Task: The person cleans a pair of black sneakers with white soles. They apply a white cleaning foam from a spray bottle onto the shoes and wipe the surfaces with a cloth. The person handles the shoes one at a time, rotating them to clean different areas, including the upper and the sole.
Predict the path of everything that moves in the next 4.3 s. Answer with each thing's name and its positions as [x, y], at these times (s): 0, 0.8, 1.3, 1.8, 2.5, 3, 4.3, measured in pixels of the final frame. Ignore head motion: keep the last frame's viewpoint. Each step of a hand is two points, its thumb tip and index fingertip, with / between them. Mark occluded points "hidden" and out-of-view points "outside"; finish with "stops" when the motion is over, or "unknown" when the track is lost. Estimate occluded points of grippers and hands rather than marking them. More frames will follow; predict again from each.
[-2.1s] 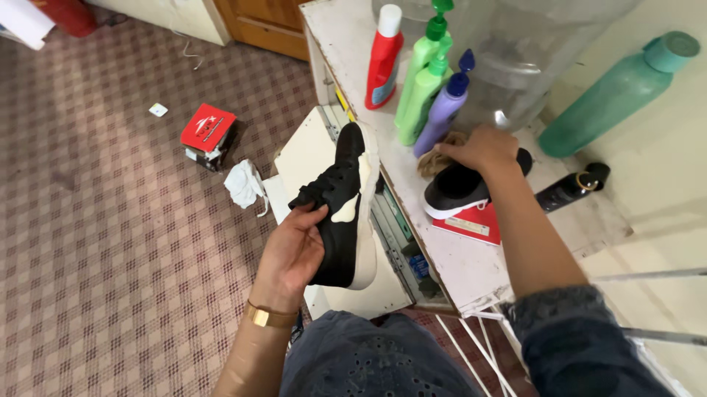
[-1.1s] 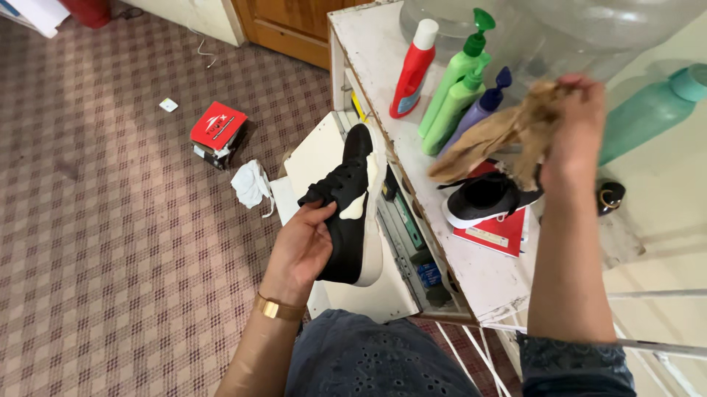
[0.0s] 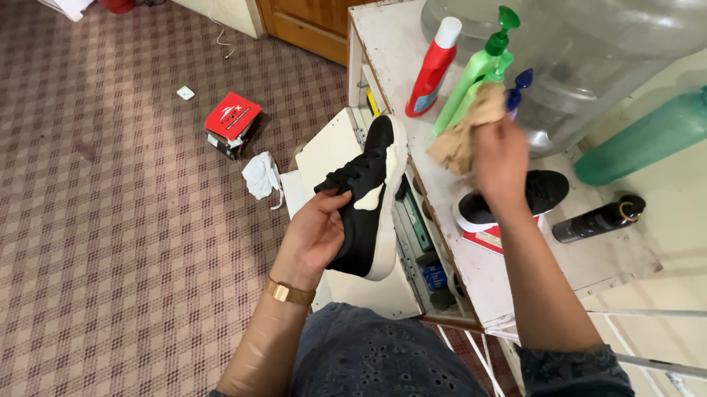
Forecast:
black sneaker with white sole: [368, 198] [331, 168] [326, 152] [325, 152] [329, 130] [356, 129] [326, 131]
tan cloth: [467, 130] [344, 180] [329, 167] [342, 125] [329, 200] [356, 183] [397, 186]
left hand: [346, 192]/[351, 179] [311, 163]/[318, 156] [308, 157]/[315, 150] [302, 157]/[308, 141] [311, 155]/[317, 146] [308, 149]/[335, 142] [330, 179]/[319, 151]
right hand: [483, 123]/[475, 122] [358, 202]/[348, 164] [340, 185]/[332, 155] [355, 149]/[340, 120] [347, 204]/[322, 183] [372, 183]/[352, 163] [398, 184]/[395, 157]

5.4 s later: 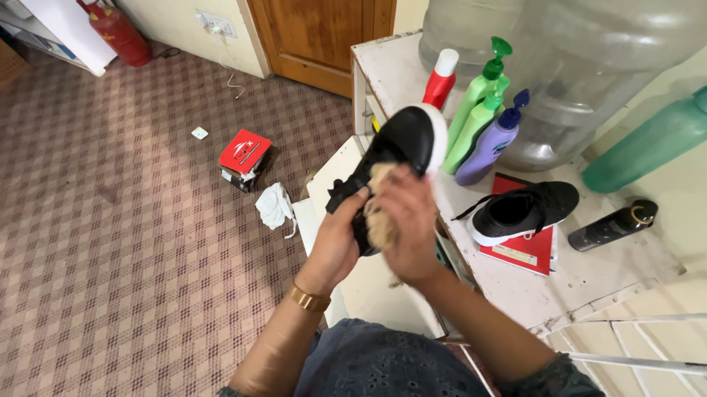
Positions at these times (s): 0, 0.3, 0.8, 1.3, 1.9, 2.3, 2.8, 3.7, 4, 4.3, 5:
black sneaker with white sole: [389, 165] [388, 180] [386, 185] [387, 203] [416, 211] [436, 232] [456, 225] [421, 229] [415, 230] [394, 225] [374, 196]
tan cloth: [381, 210] [427, 175] [434, 195] [481, 157] [535, 193] [555, 201] [532, 224] [481, 246] [477, 240] [499, 220] [506, 181]
left hand: [357, 191]/[373, 185] [363, 189]/[377, 180] [369, 196]/[381, 191] [394, 216]/[404, 203] [408, 225]/[421, 212] [439, 232]/[456, 226] [440, 210]/[487, 206] [469, 255]/[475, 246] [457, 255]/[461, 251] [423, 243]/[426, 234] [313, 196]/[360, 184]
right hand: [380, 216]/[376, 197] [416, 189]/[427, 170] [432, 187]/[443, 171] [459, 155]/[472, 133] [495, 189]/[525, 174] [522, 201]/[545, 184] [517, 239]/[531, 216] [489, 249]/[479, 226] [483, 242]/[470, 221] [506, 215]/[492, 186] [474, 178]/[504, 153]

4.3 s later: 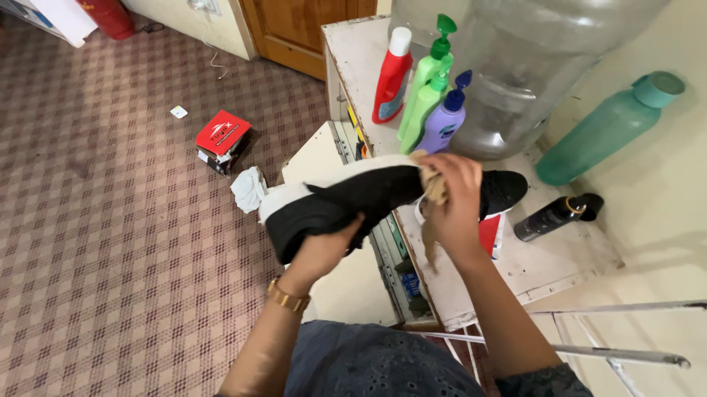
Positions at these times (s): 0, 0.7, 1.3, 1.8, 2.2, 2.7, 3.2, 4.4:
black sneaker with white sole: [345, 203] [304, 166] [417, 149] [484, 187] [493, 247] [515, 259] [479, 273] [479, 273]
tan cloth: [432, 198] [448, 161] [478, 169] [478, 169] [478, 169] [478, 169] [478, 169] [360, 128]
left hand: [360, 220]/[366, 211] [240, 162]/[291, 153] [359, 131]/[386, 133] [431, 200]/[441, 182] [465, 262]/[495, 235] [492, 275]/[499, 264] [450, 189]/[453, 185] [271, 139]/[265, 104]
right hand: [439, 194]/[423, 162] [415, 156]/[447, 131] [417, 180]/[422, 162] [482, 211]/[469, 197] [544, 274]/[572, 272] [528, 292]/[536, 280] [546, 257]/[547, 247] [440, 114]/[458, 81]

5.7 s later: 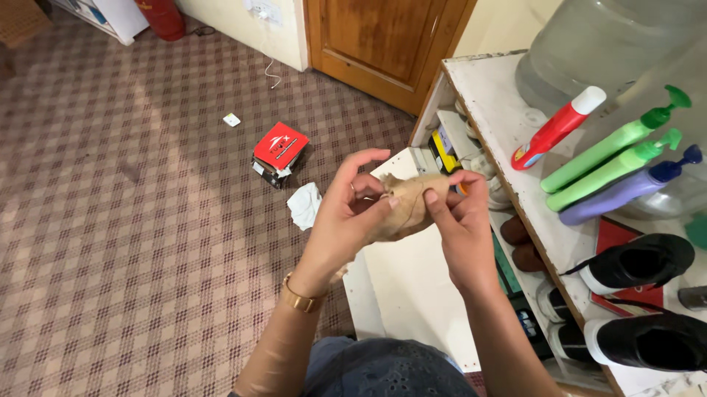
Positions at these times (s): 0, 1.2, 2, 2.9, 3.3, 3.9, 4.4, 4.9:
tan cloth: [407, 205] [430, 230] [458, 267] [538, 319] [538, 320] [508, 278] [498, 291] [516, 301]
left hand: [395, 206]/[387, 159] [423, 221]/[420, 222] [461, 257]/[460, 255] [544, 336]/[545, 309] [546, 312]/[536, 305] [516, 287]/[500, 277] [515, 331]/[523, 277] [534, 310]/[521, 303]
right hand: [432, 194]/[445, 181] [467, 200]/[466, 190] [499, 236]/[483, 222] [556, 339]/[548, 299] [570, 308]/[566, 292] [542, 280]/[541, 240] [512, 301]/[498, 273] [543, 281]/[529, 271]

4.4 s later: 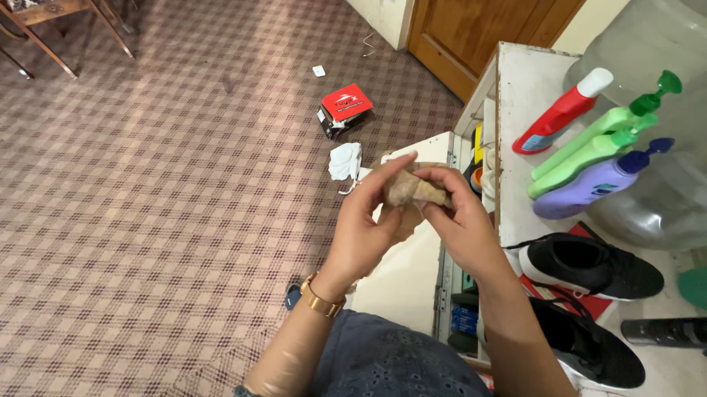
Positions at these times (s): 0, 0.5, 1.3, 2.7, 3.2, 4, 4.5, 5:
tan cloth: [412, 194] [426, 210] [423, 201] [404, 221] [423, 216] [412, 220] [414, 212] [416, 207]
left hand: [400, 214]/[411, 154] [418, 197]/[412, 190] [404, 215]/[419, 172] [398, 206]/[396, 193] [418, 230]/[426, 181] [408, 203]/[403, 191] [404, 210]/[409, 184] [415, 217]/[400, 178]
right hand: [421, 208]/[416, 177] [450, 193]/[444, 184] [413, 222]/[417, 182] [416, 217]/[416, 196] [446, 204]/[428, 195] [425, 209]/[425, 191] [419, 218]/[421, 192] [435, 194]/[439, 178]

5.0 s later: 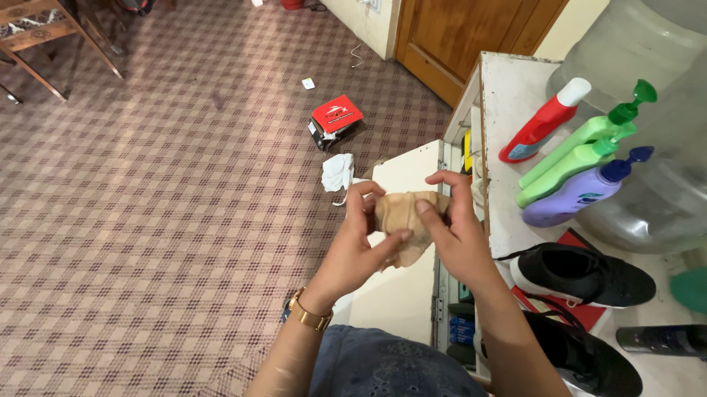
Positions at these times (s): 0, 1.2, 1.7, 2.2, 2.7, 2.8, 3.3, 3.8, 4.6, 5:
tan cloth: [404, 222] [406, 231] [401, 241] [403, 231] [403, 222] [404, 223] [402, 251] [406, 236] [405, 228] [391, 231]
left hand: [403, 233]/[386, 194] [406, 238]/[394, 199] [397, 228]/[388, 215] [402, 251]/[404, 201] [404, 245]/[389, 194] [405, 248]/[391, 182] [395, 227]/[389, 223] [395, 237]/[396, 208] [388, 218]/[385, 217] [387, 212]/[371, 220]
right hand: [423, 207]/[426, 191] [423, 209]/[418, 205] [407, 235]/[406, 215] [416, 226]/[411, 210] [418, 221]/[420, 199] [420, 219]/[417, 203] [400, 244]/[408, 210] [417, 226]/[416, 206] [442, 198]/[440, 189] [412, 215]/[391, 210]

